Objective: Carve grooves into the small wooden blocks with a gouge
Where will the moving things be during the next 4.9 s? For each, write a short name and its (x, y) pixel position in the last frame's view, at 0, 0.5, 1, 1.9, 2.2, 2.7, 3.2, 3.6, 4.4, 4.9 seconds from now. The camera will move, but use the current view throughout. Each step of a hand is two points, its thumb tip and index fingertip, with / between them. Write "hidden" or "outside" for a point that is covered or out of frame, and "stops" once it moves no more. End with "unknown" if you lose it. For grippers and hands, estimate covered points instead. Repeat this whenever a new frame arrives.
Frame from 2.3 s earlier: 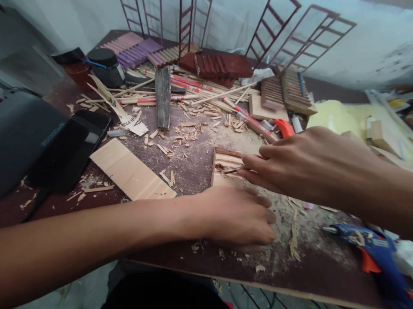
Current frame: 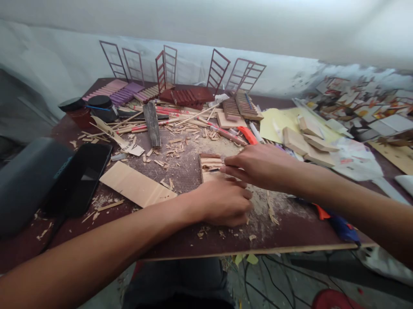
wood-handled gouge: (217, 170) (221, 169) (215, 170) (212, 170) (213, 171) (211, 171) (202, 170) (216, 168) (212, 170) (209, 170)
right hand: (226, 167)/(242, 173) (229, 168)/(244, 174) (226, 168)/(233, 170) (233, 173)/(235, 176) (232, 173)/(232, 175) (233, 171)/(232, 176) (215, 170)/(230, 173) (225, 169)/(241, 173) unknown

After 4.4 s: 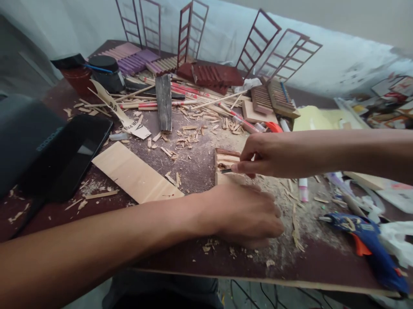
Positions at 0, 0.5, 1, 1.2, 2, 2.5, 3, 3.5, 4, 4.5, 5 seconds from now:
grooved wooden block: (227, 177) (223, 175) (225, 176) (227, 176) (226, 177) (224, 176) (230, 175) (229, 176) (239, 168) (232, 193) (226, 157)
wood-handled gouge: (230, 171) (226, 171) (226, 171) (217, 161) (228, 172) (225, 171) (229, 155) (260, 179) (270, 138) (258, 135) (257, 139)
left hand: (267, 233)/(254, 232) (266, 233)/(252, 229) (265, 232)/(250, 229) (266, 234)/(252, 231) (263, 230)/(252, 228) (265, 230)/(250, 229) (269, 237)/(257, 232) (269, 237)/(256, 230) (280, 228)/(253, 210) (218, 181)/(216, 168) (223, 177)/(213, 151)

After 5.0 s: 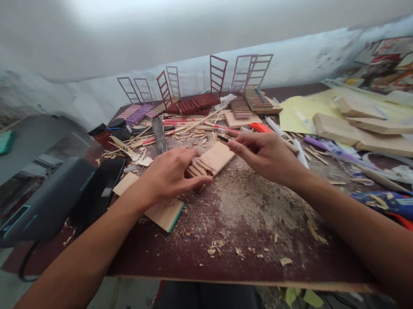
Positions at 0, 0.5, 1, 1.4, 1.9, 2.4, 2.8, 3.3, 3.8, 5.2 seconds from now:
grooved wooden block: (212, 162) (211, 164) (210, 164) (211, 165) (213, 160) (214, 162) (209, 178) (208, 184) (208, 184) (236, 183)
wood-handled gouge: (226, 141) (225, 143) (221, 148) (221, 148) (221, 149) (222, 146) (236, 148) (229, 185) (228, 185) (249, 169)
left hand: (211, 179)/(202, 161) (203, 194)/(194, 181) (207, 191)/(198, 178) (209, 190)/(202, 173) (203, 179)/(210, 173) (211, 189)/(217, 170) (219, 146)/(215, 152) (241, 156)/(230, 159) (239, 154)/(230, 159) (233, 195)/(219, 179)
right hand: (227, 142)/(241, 157) (227, 146)/(238, 159) (223, 151)/(238, 163) (223, 151)/(236, 163) (224, 151)/(241, 164) (224, 151)/(239, 164) (239, 155)/(251, 165) (246, 188)/(255, 195) (247, 194)/(254, 199) (270, 171)/(285, 181)

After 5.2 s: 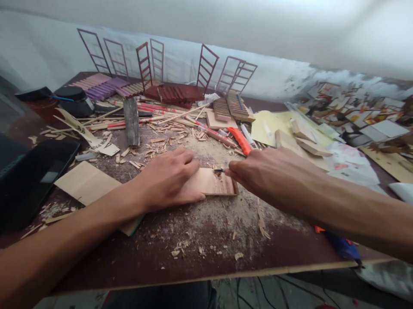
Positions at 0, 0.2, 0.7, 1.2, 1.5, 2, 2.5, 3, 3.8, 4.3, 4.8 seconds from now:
grooved wooden block: (208, 182) (209, 182) (211, 181) (207, 168) (199, 166) (204, 161) (194, 143) (191, 154) (191, 164) (189, 168) (181, 168)
wood-handled gouge: (222, 171) (220, 170) (221, 170) (237, 159) (234, 169) (217, 168) (209, 149) (211, 149) (214, 144) (214, 144) (224, 158)
left hand: (204, 195)/(193, 177) (203, 194)/(192, 178) (206, 194)/(193, 178) (197, 174)/(197, 161) (191, 171)/(191, 169) (192, 171)/(192, 171) (200, 142)/(187, 145) (206, 155)/(191, 141) (206, 160)/(194, 147) (203, 163)/(188, 140) (189, 180)/(178, 162)
right hand: (240, 175)/(250, 186) (245, 175)/(245, 185) (222, 167)/(238, 181) (238, 165)/(250, 174) (234, 176)/(237, 180) (219, 174)/(225, 184) (213, 149)/(221, 163) (216, 149)/(223, 164) (218, 148)/(227, 162) (218, 147)/(218, 159) (235, 136)/(241, 141)

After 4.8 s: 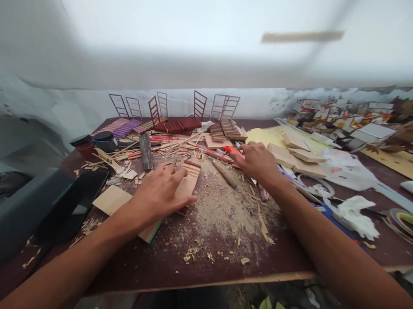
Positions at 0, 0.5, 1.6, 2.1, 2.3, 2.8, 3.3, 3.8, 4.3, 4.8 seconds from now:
grooved wooden block: (187, 185) (200, 186) stops
orange utility knife: (231, 151) (228, 156) (198, 162) (191, 165) (190, 167) (195, 166) (195, 165) (197, 164) (196, 163) (198, 160)
left hand: (193, 194)/(184, 180) (182, 195)/(199, 196) (194, 195)/(199, 194) (195, 194)/(200, 194) (197, 194)/(202, 194) (197, 193)/(201, 195) (197, 193)/(201, 196) (196, 193)/(201, 195) (196, 193)/(201, 196) (196, 194)/(199, 198)
right hand: (229, 154)/(236, 157) (234, 158)/(236, 159) (192, 142)/(203, 146) (192, 142)/(204, 158) (190, 150)/(198, 163) (198, 143)/(204, 159) (197, 142)/(204, 159) (194, 141)/(202, 158) (190, 146)/(199, 160) (195, 139)/(206, 152)

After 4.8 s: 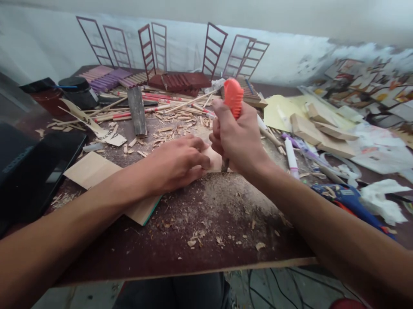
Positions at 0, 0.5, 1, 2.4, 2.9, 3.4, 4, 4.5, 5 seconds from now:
orange utility knife: (232, 109) (241, 100) (235, 103) (236, 103) (234, 103) (231, 102) (247, 97) stops
right hand: (214, 87)/(228, 110) (226, 65)/(232, 110) (222, 74)/(223, 113) (230, 68)/(227, 114) (221, 72)/(225, 114) (225, 74)/(223, 114) (242, 62)/(238, 108) (226, 76)/(232, 114) (239, 71)/(225, 110)

